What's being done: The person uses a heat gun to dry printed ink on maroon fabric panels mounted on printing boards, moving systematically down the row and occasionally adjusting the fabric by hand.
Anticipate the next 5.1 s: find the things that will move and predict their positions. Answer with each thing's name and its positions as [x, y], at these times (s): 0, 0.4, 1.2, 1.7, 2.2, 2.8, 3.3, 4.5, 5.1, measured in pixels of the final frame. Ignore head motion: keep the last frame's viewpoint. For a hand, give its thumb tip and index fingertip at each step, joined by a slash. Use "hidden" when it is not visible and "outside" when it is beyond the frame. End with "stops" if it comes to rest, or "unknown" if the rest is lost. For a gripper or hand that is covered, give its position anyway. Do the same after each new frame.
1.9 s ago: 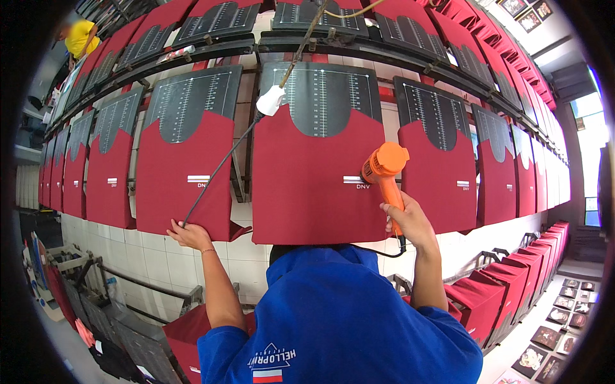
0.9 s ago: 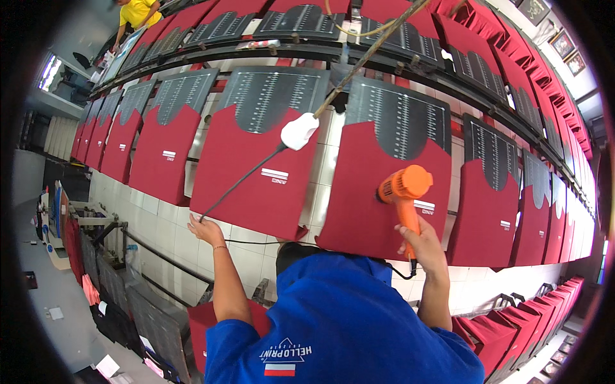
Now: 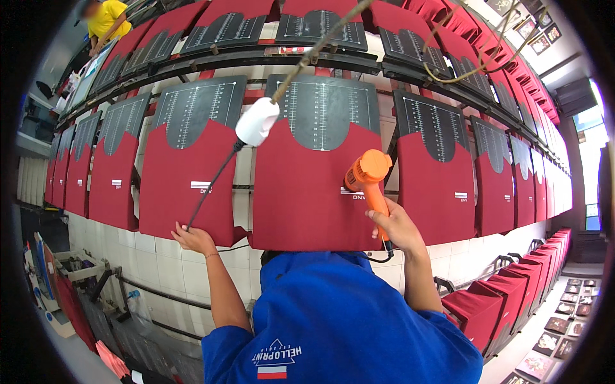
orange heat gun: [370, 178] [366, 179] [390, 185] [390, 192] [313, 177] [173, 175] [168, 175] [161, 182] [92, 175]
black power cord with white plug socket: [213, 182] [222, 187] [226, 181] [220, 186] [103, 190] [108, 172] [126, 177] [117, 186] [70, 164]
left hand: [183, 227]/[177, 223] [185, 226]/[179, 224] [186, 225]/[180, 222] [182, 232]/[176, 227] [98, 232]/[91, 229] [93, 211]/[89, 207] [107, 214]/[104, 211] [94, 211]/[91, 209] [60, 200]/[57, 198]
right hand: [371, 212]/[368, 205] [365, 214]/[364, 206] [386, 217]/[384, 211] [388, 225]/[384, 216] [313, 213]/[315, 204] [169, 205]/[179, 201] [165, 205]/[174, 201] [155, 211]/[164, 206] [89, 195]/[97, 193]

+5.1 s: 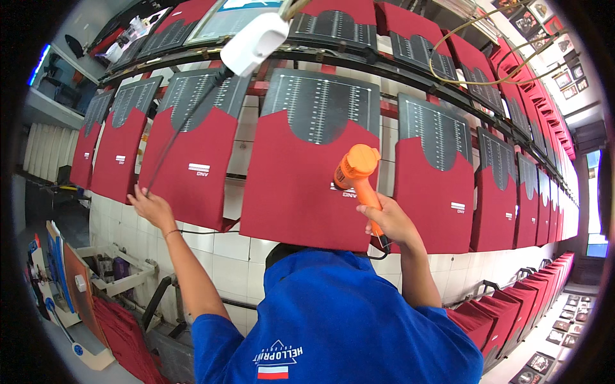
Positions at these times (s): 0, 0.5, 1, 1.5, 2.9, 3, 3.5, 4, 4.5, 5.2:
orange heat gun: [358, 175] [352, 172] [361, 178] [375, 190] [179, 153] [176, 153] [173, 151] [187, 158] [146, 151] [100, 144]
black power cord with white plug socket: [180, 130] [211, 162] [213, 168] [216, 169] [129, 147] [127, 147] [94, 150] [100, 153] [96, 137] [72, 187]
left hand: [146, 191]/[137, 185] [171, 205]/[165, 202] [171, 204]/[165, 202] [177, 203]/[168, 201] [101, 175]/[98, 173] [101, 177]/[98, 175] [87, 181]/[87, 181] [78, 185]/[80, 187] [61, 180]/[65, 178] [61, 209]/[65, 207]
right hand: [362, 209]/[361, 204] [349, 207]/[352, 202] [358, 212]/[359, 208] [374, 221]/[373, 215] [171, 183]/[180, 179] [169, 181]/[178, 178] [166, 179]/[175, 174] [178, 187]/[187, 182] [136, 176]/[147, 170] [93, 163]/[101, 160]

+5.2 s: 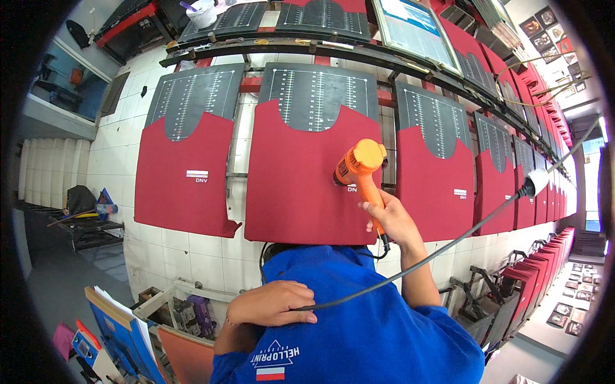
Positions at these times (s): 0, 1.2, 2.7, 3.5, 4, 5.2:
orange heat gun: [361, 169] [387, 183] [160, 162] [180, 162] [186, 169] [482, 207]
black power cord with white plug socket: [423, 261] [423, 239] [209, 248] [208, 251] [230, 243] [445, 171]
left hand: [314, 323]/[302, 312] [338, 315]/[322, 311] [162, 274]/[170, 273] [163, 273]/[169, 272] [167, 273]/[168, 269] [406, 208]/[402, 211]
right hand: [363, 203]/[361, 196] [390, 216]/[386, 207] [163, 190]/[174, 185] [182, 196]/[192, 190] [189, 203]/[197, 200] [469, 210]/[476, 216]

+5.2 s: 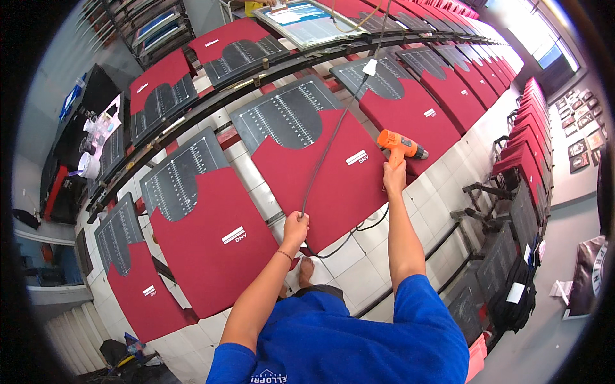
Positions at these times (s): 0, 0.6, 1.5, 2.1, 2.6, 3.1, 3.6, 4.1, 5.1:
orange heat gun: [399, 150] [392, 152] [392, 152] [392, 152] [392, 152] [392, 152] [392, 152] [395, 151] [502, 194]
black power cord with white plug socket: [324, 154] [314, 175] [314, 175] [314, 175] [314, 175] [314, 175] [314, 175] [332, 131] [472, 145]
maroon printed fabric panel: [211, 248] [211, 248] [215, 253] [235, 240] [233, 278] [236, 301] [218, 258] [218, 258] hidden
left hand: [308, 216]/[308, 220] [165, 281]/[164, 280] [169, 307]/[168, 306] [205, 292]/[221, 284] [243, 378]/[245, 371] outside [231, 349]/[223, 346] [314, 188]/[301, 180] [472, 141]/[473, 148]
right hand: [386, 164]/[400, 162] [272, 229]/[272, 221] [301, 223]/[306, 224] [299, 232]/[286, 242] [352, 316]/[350, 308] [367, 311]/[368, 313] [367, 295]/[368, 294] [384, 169]/[397, 167] [488, 206]/[494, 206]

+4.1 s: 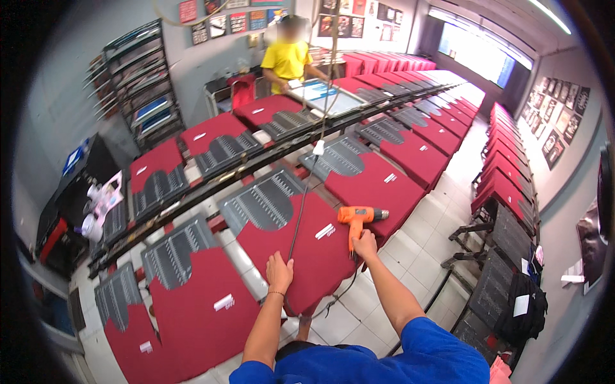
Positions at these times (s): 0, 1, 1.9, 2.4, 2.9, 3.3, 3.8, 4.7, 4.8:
orange heat gun: [358, 219] [476, 226] [526, 180] [526, 181] [525, 184] [525, 183] stops
black power cord with white plug socket: [300, 211] [430, 193] [462, 141] [470, 136] [484, 141] [488, 145] [491, 147] [491, 142] [490, 138]
left hand: [290, 260]/[279, 254] [430, 190]/[433, 196] [460, 126]/[458, 130] [468, 108]/[466, 113] [484, 109]/[484, 113] [489, 121]/[489, 126] [491, 122]/[491, 127] [493, 118]/[493, 122] [492, 116]/[493, 119]
right hand: [352, 237]/[364, 233] [464, 242]/[471, 241] [521, 187]/[519, 189] [522, 186]/[519, 191] [520, 187]/[517, 191] [520, 186]/[517, 189] [519, 186]/[517, 190] [518, 186]/[515, 191] [516, 182]/[513, 186]

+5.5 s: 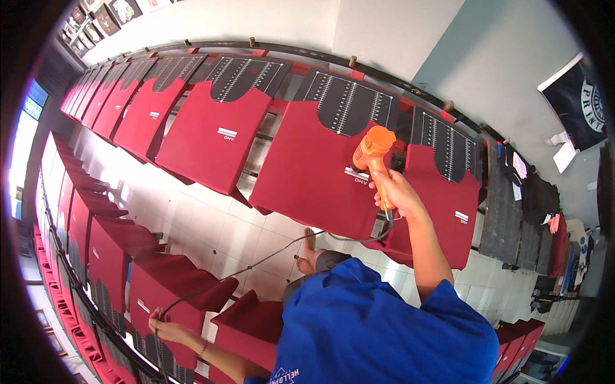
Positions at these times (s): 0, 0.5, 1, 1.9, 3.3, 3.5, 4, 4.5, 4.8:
orange heat gun: [374, 154] [367, 154] [379, 161] [247, 129] [221, 116] [191, 110] [139, 96] [138, 98] [143, 99]
black power cord with white plug socket: [207, 287] [181, 252] [170, 245] [125, 204] [106, 171] [99, 169] [83, 176] [83, 155] [80, 157]
left hand: [149, 319]/[154, 311] [103, 299]/[110, 285] [84, 291]/[88, 274] [66, 219]/[75, 211] [60, 181]/[68, 176] [59, 175]/[67, 172] [47, 182]/[52, 180] [53, 164]/[58, 161] [49, 162]/[54, 158]
right hand: [377, 170]/[372, 177] [372, 173]/[368, 176] [380, 181]/[376, 183] [245, 146]/[249, 151] [211, 130]/[220, 135] [183, 123]/[192, 128] [133, 105]/[139, 110] [132, 106]/[138, 110] [136, 107]/[143, 112]

